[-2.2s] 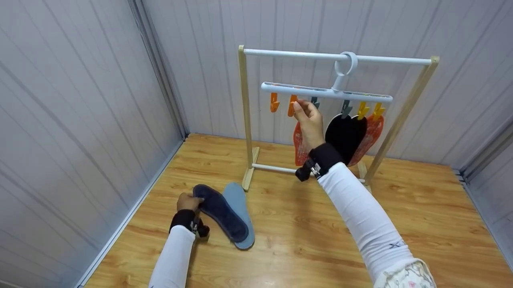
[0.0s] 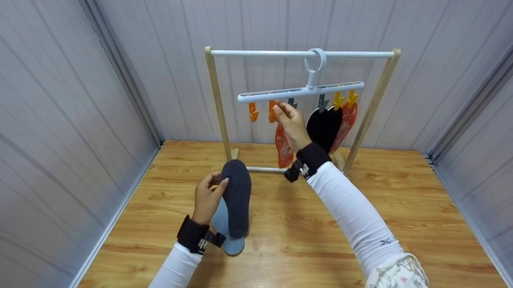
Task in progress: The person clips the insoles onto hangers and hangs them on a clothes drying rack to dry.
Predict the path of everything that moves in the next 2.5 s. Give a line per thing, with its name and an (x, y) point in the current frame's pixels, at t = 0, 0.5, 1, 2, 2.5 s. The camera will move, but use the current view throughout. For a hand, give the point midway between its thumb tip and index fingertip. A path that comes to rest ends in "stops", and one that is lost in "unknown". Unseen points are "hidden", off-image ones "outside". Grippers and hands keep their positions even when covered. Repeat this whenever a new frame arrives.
dark navy insole: (237, 198) (251, 184) (260, 172) (263, 170) (264, 164)
left hand: (224, 175) (243, 164) (253, 152) (254, 150) (255, 144)

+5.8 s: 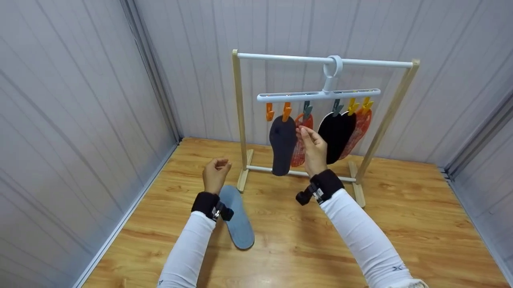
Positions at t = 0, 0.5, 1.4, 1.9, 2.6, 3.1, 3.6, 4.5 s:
left hand: (226, 160) (220, 189) (229, 211) (230, 213) (227, 209) (226, 205) (226, 215) (227, 204)
right hand: (298, 127) (296, 131) (288, 131) (283, 134) (278, 121) (273, 113) (270, 109) (264, 104)

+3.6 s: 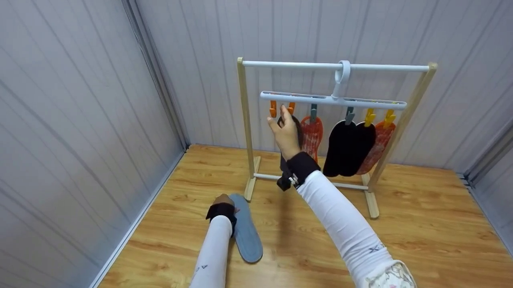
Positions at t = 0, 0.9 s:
left hand: (230, 205) (233, 195)

